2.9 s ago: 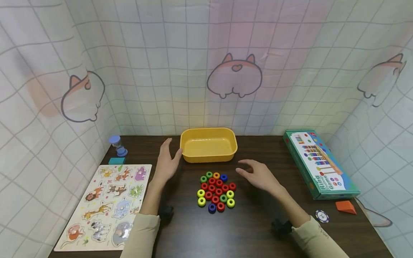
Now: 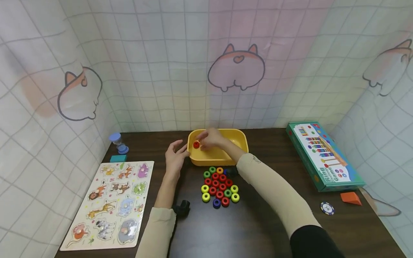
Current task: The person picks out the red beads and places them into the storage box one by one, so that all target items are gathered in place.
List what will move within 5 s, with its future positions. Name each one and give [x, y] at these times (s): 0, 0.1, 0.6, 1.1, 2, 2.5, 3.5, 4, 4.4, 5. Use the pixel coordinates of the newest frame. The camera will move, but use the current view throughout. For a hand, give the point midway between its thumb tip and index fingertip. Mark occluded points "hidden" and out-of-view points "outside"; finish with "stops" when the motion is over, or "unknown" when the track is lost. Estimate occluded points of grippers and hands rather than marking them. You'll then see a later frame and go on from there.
red bead: [228, 183] [228, 183] [228, 183] [229, 185] [210, 148] [203, 147] stops
red bead: [223, 178] [223, 178] [223, 178] [223, 178] [223, 178] [223, 178] [221, 178] [225, 182] [216, 158] [210, 145]
right hand: [199, 141] [200, 140] [217, 164] [227, 181] [208, 144] [204, 143] [220, 174] [221, 177] [214, 154] [208, 141]

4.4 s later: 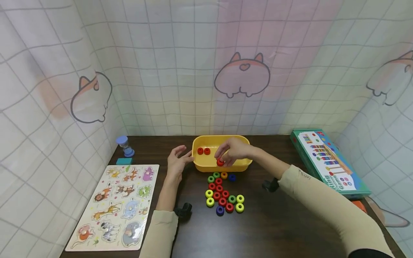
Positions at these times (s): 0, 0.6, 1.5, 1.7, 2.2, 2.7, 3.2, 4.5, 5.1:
red bead: [221, 162] [214, 150] stops
red bead: [225, 193] [225, 193] [225, 193] [225, 193] [225, 197] [218, 169] [222, 150] stops
right hand: [218, 158] [213, 145] [222, 168] [223, 183] [222, 192] [215, 163] [219, 145] [216, 179] [219, 172]

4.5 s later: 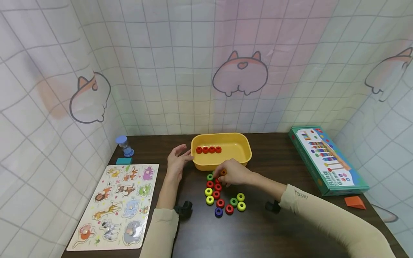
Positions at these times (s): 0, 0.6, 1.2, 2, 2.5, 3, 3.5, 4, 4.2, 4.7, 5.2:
red bead: [217, 180] [222, 176] [228, 145] [226, 148] stops
red bead: [218, 187] [218, 187] [218, 187] [218, 187] [221, 194] [218, 182] [206, 153] [200, 157] stops
right hand: [216, 177] [218, 171] [225, 142] [215, 157] [217, 190] [214, 176] [203, 150] [200, 154] [200, 153] [206, 169] [207, 184]

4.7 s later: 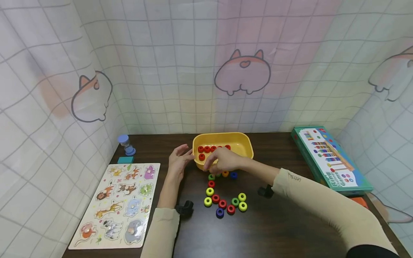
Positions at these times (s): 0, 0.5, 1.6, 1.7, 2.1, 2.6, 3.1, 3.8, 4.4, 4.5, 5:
red bead: [212, 184] [213, 187] [208, 155] stops
red bead: [216, 199] [216, 199] [216, 199] [216, 199] [216, 199] [216, 199] [216, 202] [212, 153] [215, 156] stops
right hand: [207, 169] [209, 183] [207, 152] [207, 152] [207, 151] [212, 191] [212, 197] [210, 151] [214, 153] [214, 152] [217, 187]

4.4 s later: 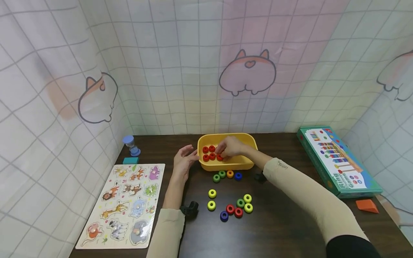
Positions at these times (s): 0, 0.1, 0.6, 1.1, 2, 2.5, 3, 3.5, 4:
red bead: [230, 209] [230, 209] [230, 209] [230, 212] [228, 153] [226, 157] stops
red bead: [238, 213] [238, 213] [238, 213] [238, 213] [238, 213] [238, 213] [238, 213] [244, 222] [235, 172]
right hand: [218, 153] [219, 152] [222, 188] [223, 204] [226, 149] [226, 151] [231, 200] [238, 215] [232, 167]

